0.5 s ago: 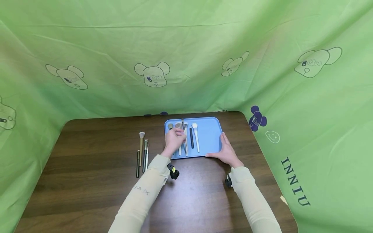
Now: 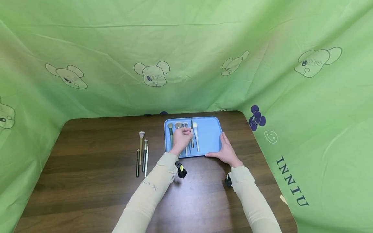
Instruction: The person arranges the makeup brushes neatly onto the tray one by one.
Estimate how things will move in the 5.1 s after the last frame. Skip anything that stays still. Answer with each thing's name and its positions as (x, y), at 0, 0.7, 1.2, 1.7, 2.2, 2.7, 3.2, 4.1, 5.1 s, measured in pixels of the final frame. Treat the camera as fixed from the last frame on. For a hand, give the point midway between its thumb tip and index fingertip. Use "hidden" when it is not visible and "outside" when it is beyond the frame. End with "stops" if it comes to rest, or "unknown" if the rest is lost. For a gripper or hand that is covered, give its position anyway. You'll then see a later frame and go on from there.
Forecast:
thin gray-handled makeup brush: (192, 133) (196, 133) (201, 132) (203, 135) (202, 130) (203, 130) (200, 138) stops
left hand: (195, 133) (201, 133) (206, 133) (206, 137) (203, 137) (204, 137) (203, 127) (180, 135) (138, 165)

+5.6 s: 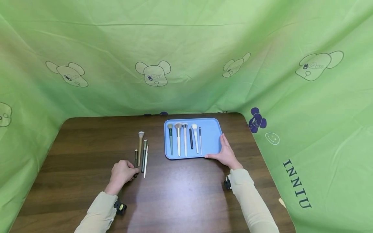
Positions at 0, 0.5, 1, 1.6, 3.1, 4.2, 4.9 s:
short black makeup brush with pale tip: (136, 162) (137, 155) (147, 143) (169, 135) (196, 137) (209, 137) (206, 139)
left hand: (138, 173) (139, 165) (150, 153) (171, 145) (187, 143) (176, 148) (176, 148)

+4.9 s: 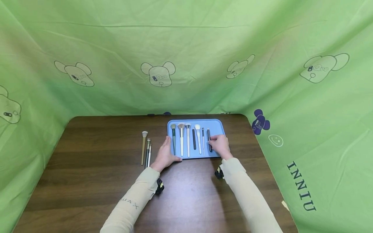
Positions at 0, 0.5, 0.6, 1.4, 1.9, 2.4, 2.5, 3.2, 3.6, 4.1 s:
right hand: (213, 141) (212, 140) (212, 140) (212, 139) (221, 135) (224, 146) stops

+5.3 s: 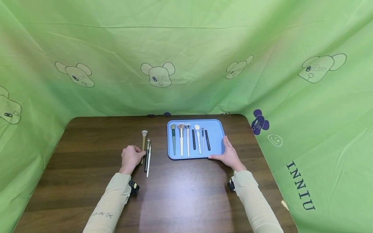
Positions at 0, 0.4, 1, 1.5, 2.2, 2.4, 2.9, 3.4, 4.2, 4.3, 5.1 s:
tan-handled makeup brush: (143, 146) (147, 139) (157, 139) (166, 138) (183, 135) (187, 136) (192, 135) (193, 136) (201, 137) (203, 137) (215, 136)
left hand: (146, 153) (149, 148) (159, 148) (168, 148) (183, 146) (187, 147) (192, 148) (187, 146) (179, 149) stops

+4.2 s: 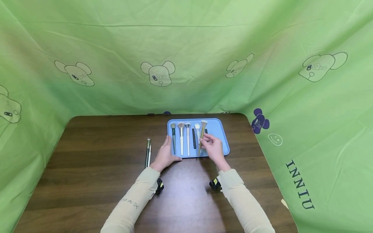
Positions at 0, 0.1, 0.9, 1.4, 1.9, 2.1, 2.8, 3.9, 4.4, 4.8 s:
tan-handled makeup brush: (202, 136) (203, 136) (215, 136) (213, 137) stops
right hand: (205, 137) (208, 137) (219, 135) (217, 137) (216, 137) (217, 137) (223, 133) (222, 146) unknown

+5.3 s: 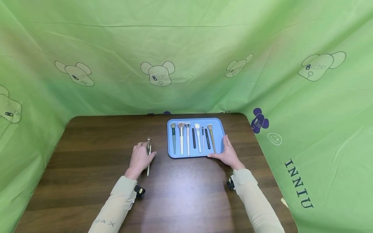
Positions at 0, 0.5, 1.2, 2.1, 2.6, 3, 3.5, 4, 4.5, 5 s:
dark makeup brush with silver ferrule: (148, 148) (148, 148) (148, 154) (150, 145) (156, 141) (162, 138) (168, 138) (178, 137) (188, 138) (191, 137)
left hand: (155, 148) (146, 156) (151, 160) (153, 152) (158, 146) (163, 147) (169, 148) (178, 147) (187, 150) (189, 149)

